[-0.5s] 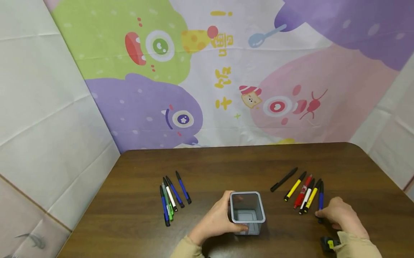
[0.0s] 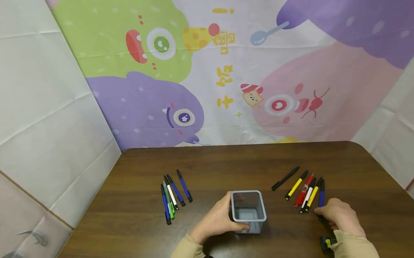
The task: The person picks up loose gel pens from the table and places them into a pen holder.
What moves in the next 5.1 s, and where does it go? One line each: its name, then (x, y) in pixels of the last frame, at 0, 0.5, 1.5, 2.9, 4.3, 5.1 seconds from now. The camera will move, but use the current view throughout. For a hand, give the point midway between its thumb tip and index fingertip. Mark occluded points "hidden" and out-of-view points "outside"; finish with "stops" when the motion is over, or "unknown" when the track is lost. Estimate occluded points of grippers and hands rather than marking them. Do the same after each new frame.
blue gel pen: (322, 199) (327, 193) (330, 178) (284, 183) (244, 204) (239, 208)
right hand: (313, 209) (321, 200) (330, 171) (290, 166) (238, 188) (233, 193)

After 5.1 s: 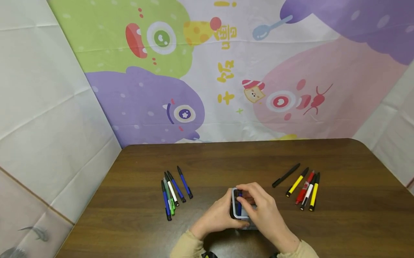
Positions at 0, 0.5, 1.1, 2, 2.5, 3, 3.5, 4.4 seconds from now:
right hand: (233, 190) (231, 187) (233, 185) (249, 177) (290, 178) (306, 188) (306, 193) (303, 202)

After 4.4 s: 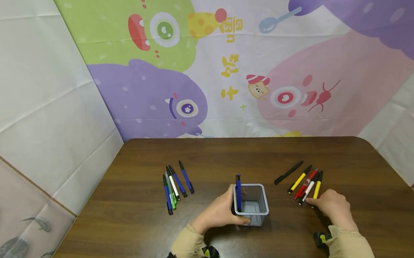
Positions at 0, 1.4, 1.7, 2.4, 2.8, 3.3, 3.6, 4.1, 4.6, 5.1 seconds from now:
yellow gel pen: (318, 189) hidden hidden (319, 171) (317, 163) (313, 161) (311, 163) (308, 168) (305, 175) (287, 176)

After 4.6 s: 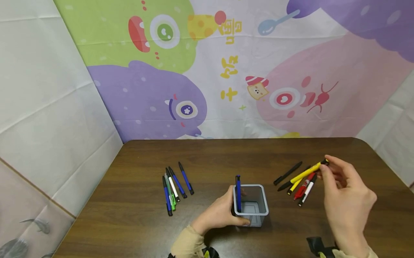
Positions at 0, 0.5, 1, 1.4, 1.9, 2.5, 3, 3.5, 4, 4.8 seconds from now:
yellow gel pen: (304, 175) (286, 176) (262, 188) (254, 194) (248, 197) (244, 196) stops
right hand: (317, 157) (297, 159) (267, 168) (255, 174) (245, 178) (240, 178) (240, 177) (240, 177) (242, 175) (293, 165)

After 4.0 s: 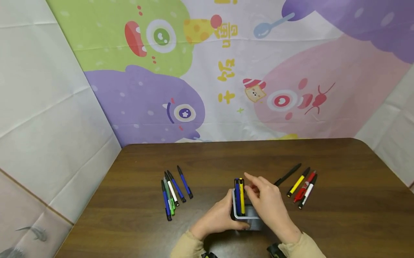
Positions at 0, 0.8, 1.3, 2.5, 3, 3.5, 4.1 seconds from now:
white gel pen: (308, 191) (308, 191) (308, 191) (307, 190) (307, 191) (311, 186) (315, 179)
right hand: (241, 178) (292, 167) (301, 177) (292, 195) (296, 196) (300, 194) (309, 184)

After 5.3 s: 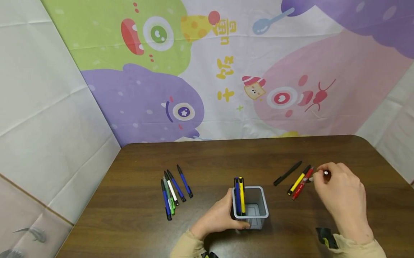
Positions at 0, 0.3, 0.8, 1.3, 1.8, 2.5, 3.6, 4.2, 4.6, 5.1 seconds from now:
white gel pen: (312, 178) (305, 178) (292, 175) (279, 172) (263, 184) (256, 194) (252, 198) (250, 198) stops
right hand: (314, 170) (311, 164) (300, 159) (291, 160) (271, 169) (257, 174) (248, 178) (247, 180) stops

